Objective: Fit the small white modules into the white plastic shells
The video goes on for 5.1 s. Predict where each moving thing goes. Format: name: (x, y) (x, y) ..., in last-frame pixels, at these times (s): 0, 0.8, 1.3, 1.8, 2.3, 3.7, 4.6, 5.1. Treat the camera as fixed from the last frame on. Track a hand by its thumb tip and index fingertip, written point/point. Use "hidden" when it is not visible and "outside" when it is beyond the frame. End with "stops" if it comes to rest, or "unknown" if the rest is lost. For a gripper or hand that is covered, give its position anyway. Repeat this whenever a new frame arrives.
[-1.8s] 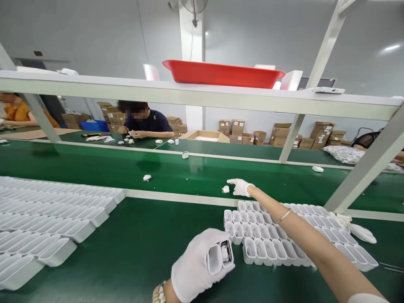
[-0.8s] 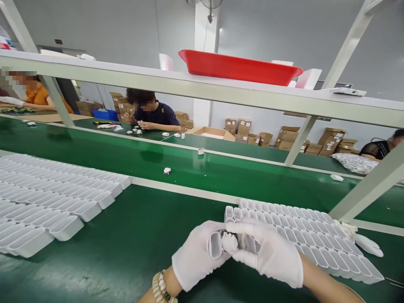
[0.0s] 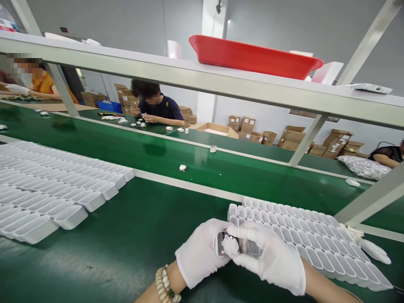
pair of white plastic shells: (222, 244) (223, 245) (230, 247) (241, 263) (265, 274) (248, 244) (287, 210) (300, 197)
small white module: (230, 246) (231, 246) (231, 249) (243, 261) (249, 270) hidden hidden hidden
small white module: (182, 167) (182, 167) (182, 167) (182, 167) (182, 167) (182, 167) (182, 167) (264, 192)
left hand: (237, 248)/(235, 246) (238, 250)/(237, 248) (240, 257)/(237, 250) (244, 279)/(249, 253) (244, 289)/(246, 262) (235, 245)/(224, 214) (230, 240)/(235, 242) (229, 252)/(232, 224)
right hand: (234, 255)/(225, 248) (234, 259)/(227, 254) (228, 271)/(221, 231) (235, 300)/(216, 218) (233, 302)/(211, 231) (229, 254)/(222, 229) (264, 180)/(266, 178) (267, 189)/(268, 188)

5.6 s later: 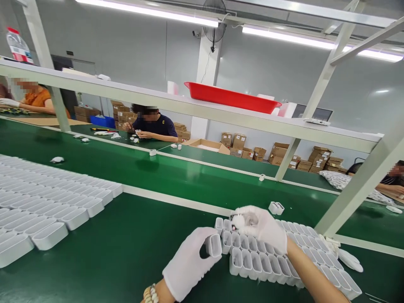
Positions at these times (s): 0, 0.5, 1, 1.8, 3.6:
small white module: (238, 221) (230, 245) (228, 246) (228, 257) hidden
white plastic shell: (214, 246) (215, 250) (214, 250) (220, 258) (240, 201)
left hand: (213, 251)/(218, 235) (213, 255)/(219, 235) (216, 257)/(221, 238) (218, 267)/(224, 250) unknown
right hand: (235, 228)/(234, 213) (231, 258)/(227, 257) (229, 258)/(232, 261) (217, 283)/(216, 230) outside

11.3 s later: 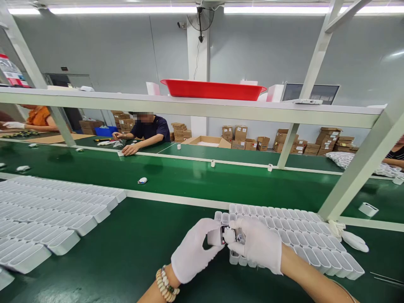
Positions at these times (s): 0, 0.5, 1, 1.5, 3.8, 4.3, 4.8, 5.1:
white plastic shell: (217, 237) (218, 239) (224, 248) (229, 251) (247, 193) stops
small white module: (229, 236) (225, 238) (228, 248) hidden hidden hidden hidden hidden
left hand: (218, 241)/(220, 227) (219, 246)/(220, 228) (220, 258)/(220, 234) (223, 260)/(221, 237) (231, 235)/(226, 200) (226, 218)/(221, 202) (227, 228)/(225, 203) (229, 227)/(227, 203)
right hand: (235, 242)/(237, 245) (224, 255)/(220, 228) (225, 244)/(215, 219) (216, 257)/(208, 225) unknown

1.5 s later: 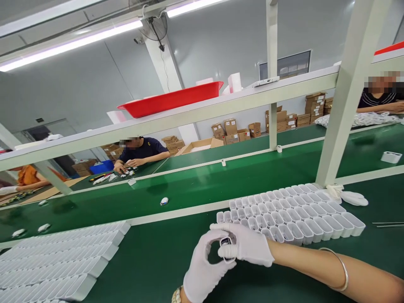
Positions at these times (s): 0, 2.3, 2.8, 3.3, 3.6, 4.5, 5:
white plastic shell: (227, 249) (236, 187) stops
small white module: (164, 201) (164, 201) (164, 201) (164, 201) (164, 201) (224, 217) (224, 229)
white plastic shell: hidden (229, 217) (226, 217) (226, 218) (225, 216) (225, 216) (229, 233)
white plastic shell: (220, 217) (221, 218) (219, 218) (219, 218) (218, 218) (217, 220) (221, 239)
left hand: (230, 257)/(222, 236) (236, 230)/(225, 198) (228, 216)/(221, 202) (232, 225)/(225, 201) (233, 223)/(226, 201) (226, 223)/(221, 202) (229, 237)/(225, 214)

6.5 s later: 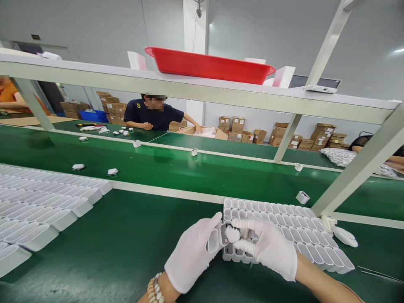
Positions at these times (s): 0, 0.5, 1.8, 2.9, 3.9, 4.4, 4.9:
small white module: (233, 234) (232, 235) (239, 253) (235, 252) hidden hidden hidden
white plastic shell: (223, 235) (224, 235) (238, 256) (235, 252) (252, 211) (259, 195) (259, 195)
white plastic shell: (213, 241) (213, 242) (220, 260) (221, 255) (213, 239) (208, 238) (206, 237)
left hand: (217, 237)/(222, 215) (216, 236)/(222, 216) (236, 262)/(234, 236) (230, 252)/(232, 229) (222, 259)/(219, 236) (213, 262)/(212, 239) (211, 262)/(209, 239)
right hand: (232, 242)/(227, 236) (232, 243)/(229, 245) (240, 279)/(218, 224) (220, 279)/(217, 223) (226, 202)/(226, 192) (230, 277)/(221, 242) (230, 271)/(225, 242)

